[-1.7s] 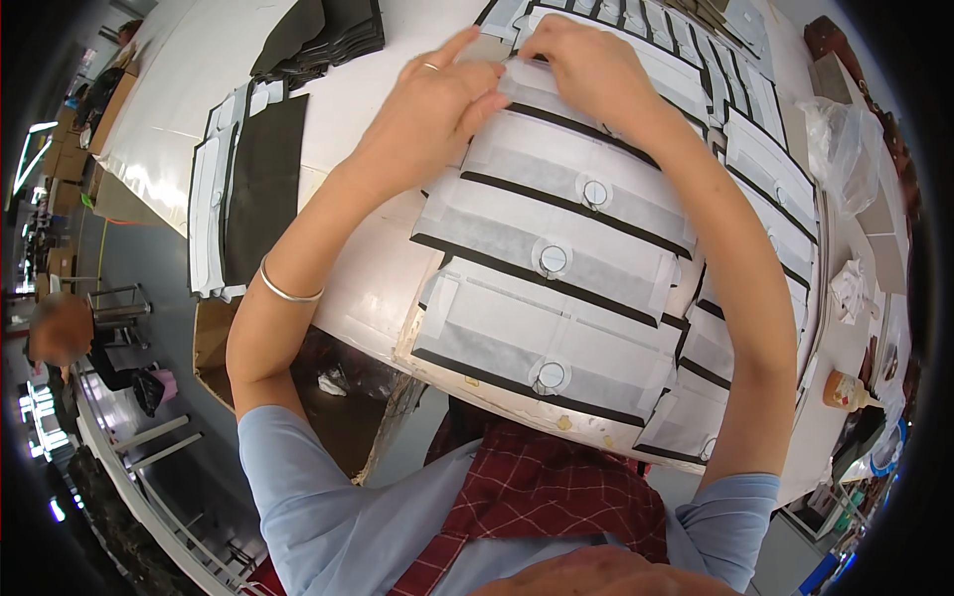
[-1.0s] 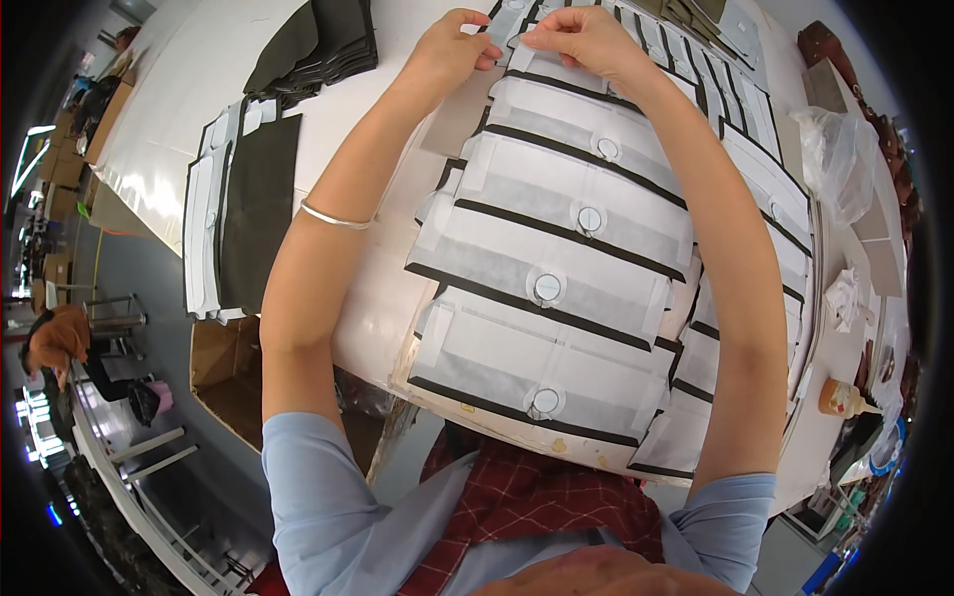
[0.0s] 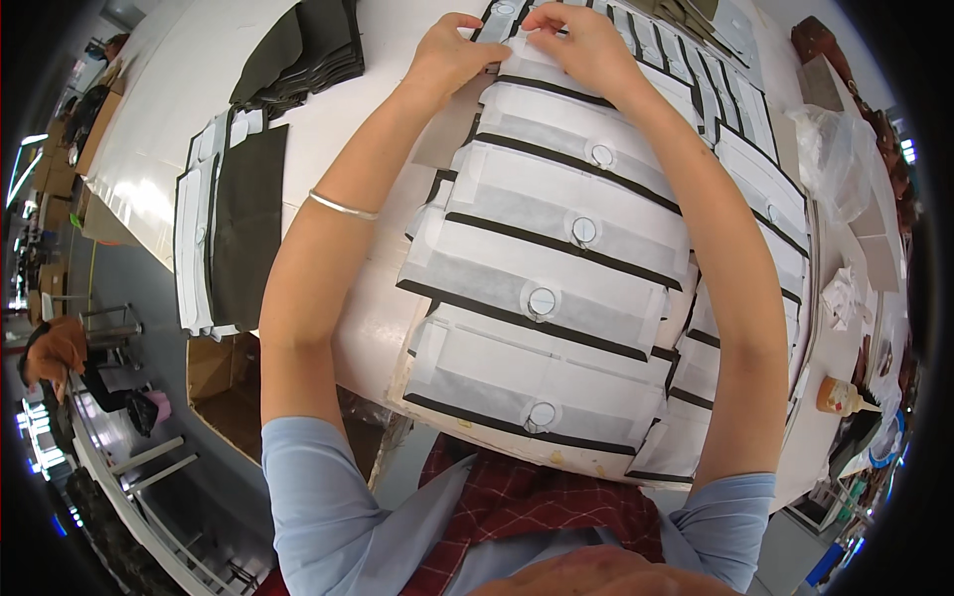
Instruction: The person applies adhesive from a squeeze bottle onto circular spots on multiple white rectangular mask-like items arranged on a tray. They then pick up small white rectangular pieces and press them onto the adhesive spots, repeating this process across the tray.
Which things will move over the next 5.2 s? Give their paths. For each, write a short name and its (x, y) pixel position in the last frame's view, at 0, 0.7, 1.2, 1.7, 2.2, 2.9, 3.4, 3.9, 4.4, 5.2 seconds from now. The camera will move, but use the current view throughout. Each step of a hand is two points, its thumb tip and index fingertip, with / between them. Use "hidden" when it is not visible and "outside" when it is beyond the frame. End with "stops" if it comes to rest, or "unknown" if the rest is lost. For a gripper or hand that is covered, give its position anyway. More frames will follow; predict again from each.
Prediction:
small white tape strip: hidden (816, 388) (795, 373) (803, 368) (785, 418) (734, 446) stops
small white tape strip: hidden hidden (783, 365) (789, 353) (770, 401) (693, 478) (691, 475) (693, 472) (734, 423) (751, 381)
left hand: (508, 61)/(473, 28) (486, 37)/(462, 5) (593, 38)/outside (786, 353)/(803, 313) (769, 418)/(761, 406) (686, 469)/(701, 473) (688, 463)/(695, 465) (688, 464)/(696, 464) (725, 447)/(721, 435) (719, 415)/(727, 409)
right hand: (528, 34)/(532, 28) (851, 297)/(847, 286) (791, 368)/(801, 353) (798, 361)/(800, 357) (795, 406)/(793, 405) (736, 428)/(739, 431) (738, 428)/(745, 414) (752, 414)/(768, 390) (746, 432)/(749, 432) (763, 365)/(765, 367)

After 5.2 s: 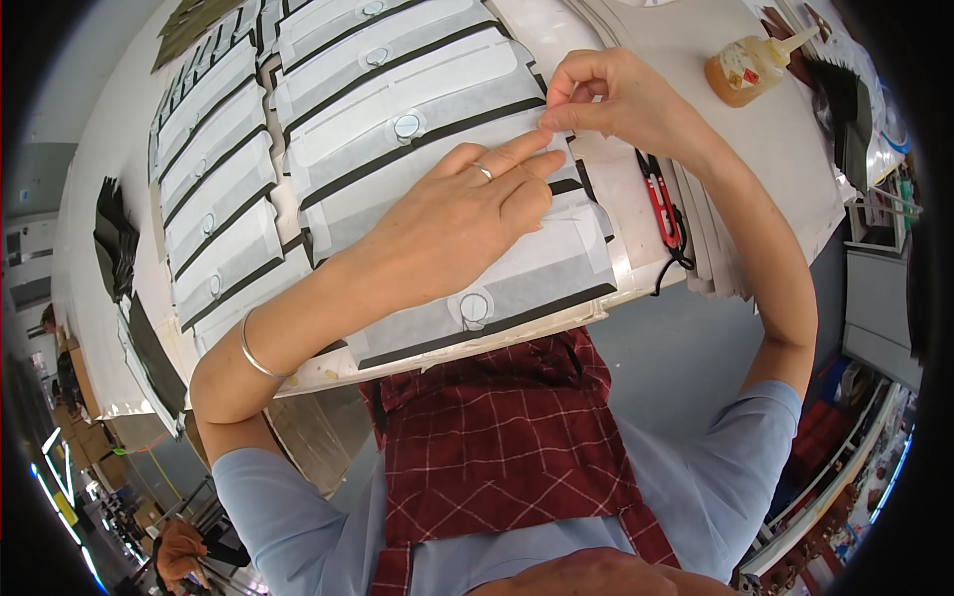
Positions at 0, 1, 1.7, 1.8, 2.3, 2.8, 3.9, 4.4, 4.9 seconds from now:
small white tape strip: hidden (527, 117) (508, 68) (506, 67) (517, 75) stops
left hand: (526, 224)/(509, 211) (535, 161)/(512, 127) (504, 152)/(504, 87) (505, 154)/(509, 88) (509, 158)/(517, 90) (511, 155)/(514, 77) (530, 257)/(546, 150) (538, 274)/(558, 169) (525, 181)/(529, 99)
right hand: (548, 120)/(564, 120) (544, 115)/(553, 110) (515, 63)/(521, 52) (514, 63)/(519, 53) (504, 21)/(514, 18) (575, 74)/(568, 64) (578, 135)/(547, 65) (635, 129)/(625, 106) (638, 117)/(648, 114)

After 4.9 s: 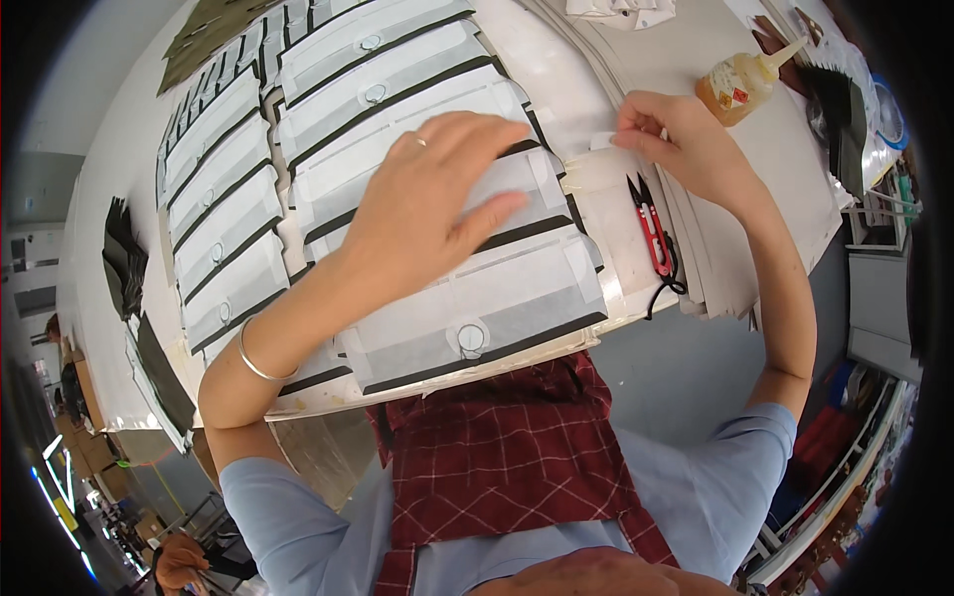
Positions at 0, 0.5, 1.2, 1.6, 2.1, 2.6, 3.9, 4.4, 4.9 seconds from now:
small white tape strip: (602, 142) (500, 76) (476, 49) (480, 56) (478, 58) (477, 54) hidden hidden hidden
small white tape strip: hidden hidden hidden hidden hidden hidden (555, 76) (499, 59) (466, 31)
left hand: (519, 210)/(520, 134) (492, 94)/(499, 106) (467, 92)/(458, 57) (470, 109)/(467, 59) (482, 123)/(480, 69) (487, 123)/(479, 60) (477, 92)/(470, 44) (484, 60)/(483, 71) (464, 34)/(467, 44)
right hand: (624, 141)/(634, 138) (519, 80)/(515, 79) (475, 38)/(491, 38) (476, 47)/(490, 47) (477, 49)/(489, 48) (467, 40)/(475, 38) (571, 80)/(576, 82) (553, 73)/(551, 65) (471, 24)/(481, 35)

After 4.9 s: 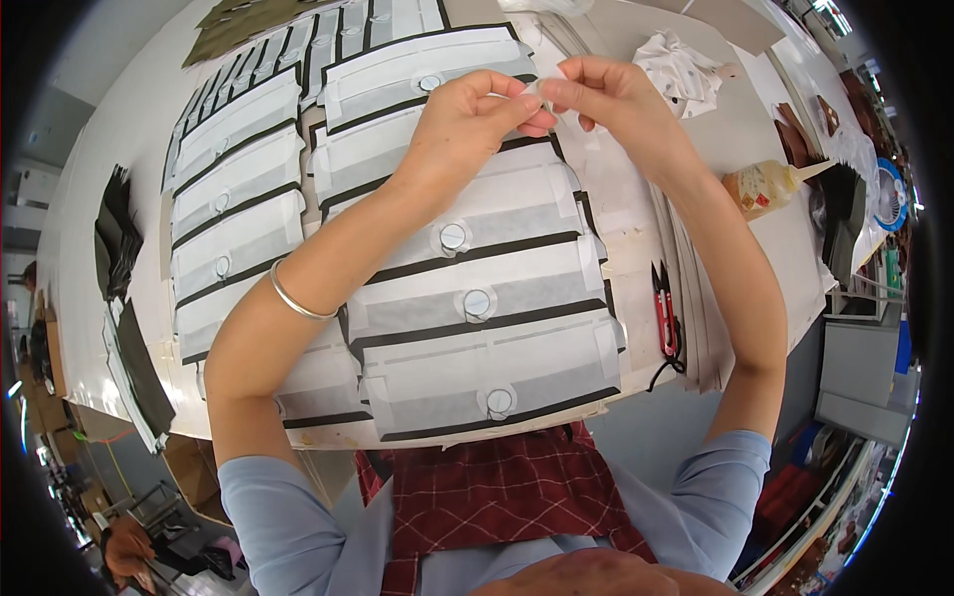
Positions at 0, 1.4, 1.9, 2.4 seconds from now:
small white tape strip: (537, 91) (517, 61) (511, 54) hidden
left hand: (537, 96)/(532, 102) (483, 95)/(516, 73) (472, 74)/(505, 56) (436, 142)/(474, 116)
right hand: (547, 89)/(546, 95) (518, 60)/(522, 56) (497, 31)/(504, 34) (438, 67)/(423, 29)

